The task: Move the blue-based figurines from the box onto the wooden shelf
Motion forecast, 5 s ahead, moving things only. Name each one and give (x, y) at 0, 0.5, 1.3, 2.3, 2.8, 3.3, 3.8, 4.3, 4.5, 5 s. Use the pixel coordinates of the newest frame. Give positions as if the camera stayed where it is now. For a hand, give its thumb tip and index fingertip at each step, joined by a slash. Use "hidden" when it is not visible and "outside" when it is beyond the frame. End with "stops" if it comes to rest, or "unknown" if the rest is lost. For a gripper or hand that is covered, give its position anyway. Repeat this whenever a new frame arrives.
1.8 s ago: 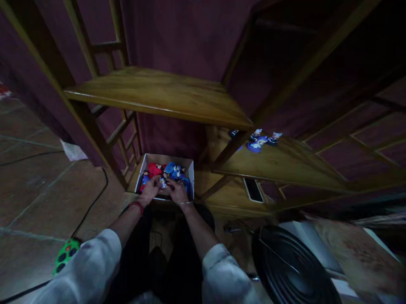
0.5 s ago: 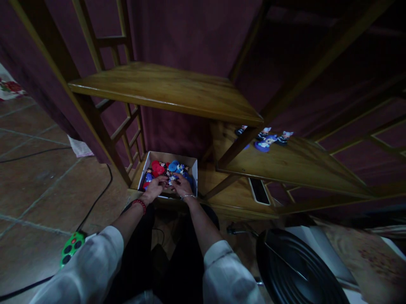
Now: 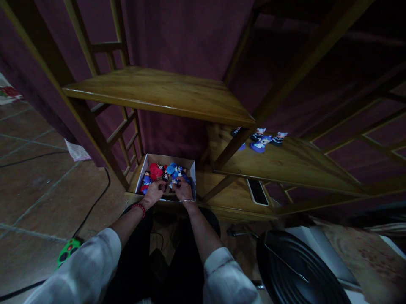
left hand: (163, 187)/(167, 184) (164, 184)/(169, 182) (158, 184)/(163, 180) (165, 189)/(170, 188) (163, 187)/(165, 185) (162, 186)/(165, 182) (164, 178)/(169, 169) (169, 174)/(173, 166) (168, 176)/(170, 168) (167, 176)/(169, 170)

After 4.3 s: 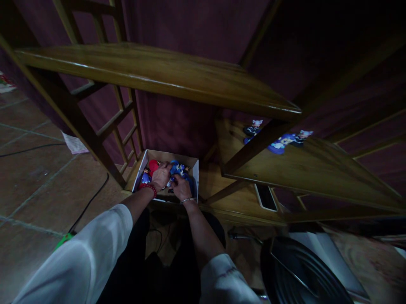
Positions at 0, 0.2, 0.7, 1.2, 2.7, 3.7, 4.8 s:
white figurine with light blue round base: (173, 170) (172, 170) (169, 172) (168, 179) (169, 179) (170, 179) (163, 173)
left hand: (169, 173)/(175, 165) (168, 174)/(171, 166) (167, 176)/(169, 168) (162, 179)/(164, 175) (164, 184)/(165, 177) (165, 185)/(166, 177) (163, 187)/(166, 182)
right hand: (172, 183)/(169, 178) (171, 183)/(169, 178) (173, 181)/(172, 176) (174, 181)/(174, 176) (173, 180)/(172, 174) (174, 181)/(171, 173) (167, 173)/(167, 166)

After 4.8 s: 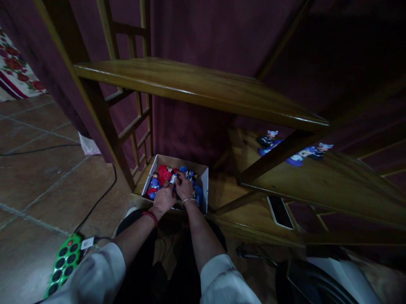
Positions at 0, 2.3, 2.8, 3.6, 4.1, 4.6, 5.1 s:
white figurine with light blue round base: (173, 178) (156, 175) (173, 178) (183, 183) stops
right hand: (176, 179)/(176, 171) (154, 179)/(154, 175) (175, 177)/(173, 172) (183, 182)/(184, 174) (183, 183)/(185, 177) stops

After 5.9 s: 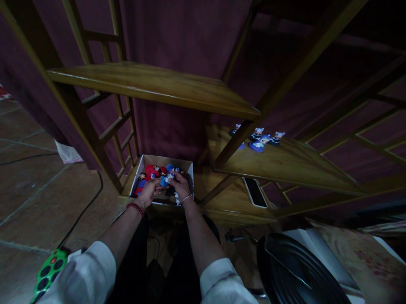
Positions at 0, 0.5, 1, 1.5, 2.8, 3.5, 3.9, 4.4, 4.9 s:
white figurine with light blue round base: (167, 179) (166, 179) (166, 179) (166, 180) (168, 182) (175, 175) stops
left hand: (162, 180)/(164, 181) (162, 178)/(164, 180) (161, 179)/(165, 180) (161, 180)/(164, 181) (164, 184)/(166, 184) (168, 194)/(169, 184) (167, 190)/(166, 183) (168, 183)/(164, 178) (163, 180)/(162, 172)
right hand: (169, 179)/(170, 172) (168, 179)/(169, 171) (168, 178)/(169, 171) (167, 179)/(168, 172) (168, 180)/(169, 174) (177, 174)/(178, 170) (177, 174)/(178, 169) (178, 173)/(179, 169) (174, 175)/(175, 170)

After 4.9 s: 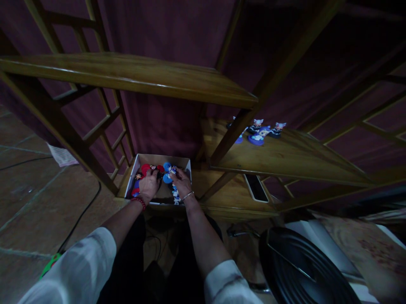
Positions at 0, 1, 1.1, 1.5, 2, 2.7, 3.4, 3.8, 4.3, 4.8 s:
white figurine with light blue round base: (170, 175) (165, 180) (164, 181) (164, 186) (163, 187) (163, 189) (164, 189) stops
left hand: (160, 179)/(158, 171) (156, 187)/(159, 180) (156, 188)/(159, 181) (157, 192)/(162, 188) (156, 193)/(161, 188) (156, 194)/(159, 192) stops
right hand: (171, 174)/(172, 168) (165, 179)/(165, 174) (165, 180)/(165, 175) (165, 186)/(164, 180) (163, 188)/(162, 183) (164, 190)/(162, 185) stops

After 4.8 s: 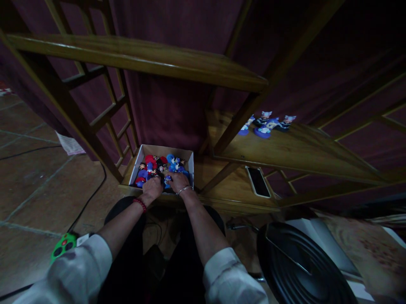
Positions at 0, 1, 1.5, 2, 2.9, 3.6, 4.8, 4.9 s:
white figurine with light blue round base: (168, 181) (169, 177) (168, 171) (168, 170) (168, 170) (169, 172) (170, 179) (170, 179)
left hand: (161, 184)/(160, 183) (163, 178)/(166, 177) (163, 178)/(165, 169) (163, 173)/(164, 169) (163, 173)/(164, 171) (164, 174)/(165, 173) (168, 179)/(166, 178) (165, 180)/(164, 179)
right hand: (168, 181)/(165, 177) (172, 178)/(169, 172) (170, 172)/(168, 167) (171, 170)/(170, 164) (171, 170)/(171, 165) (171, 172)/(170, 166) (171, 181)/(167, 175) (170, 181)/(168, 175)

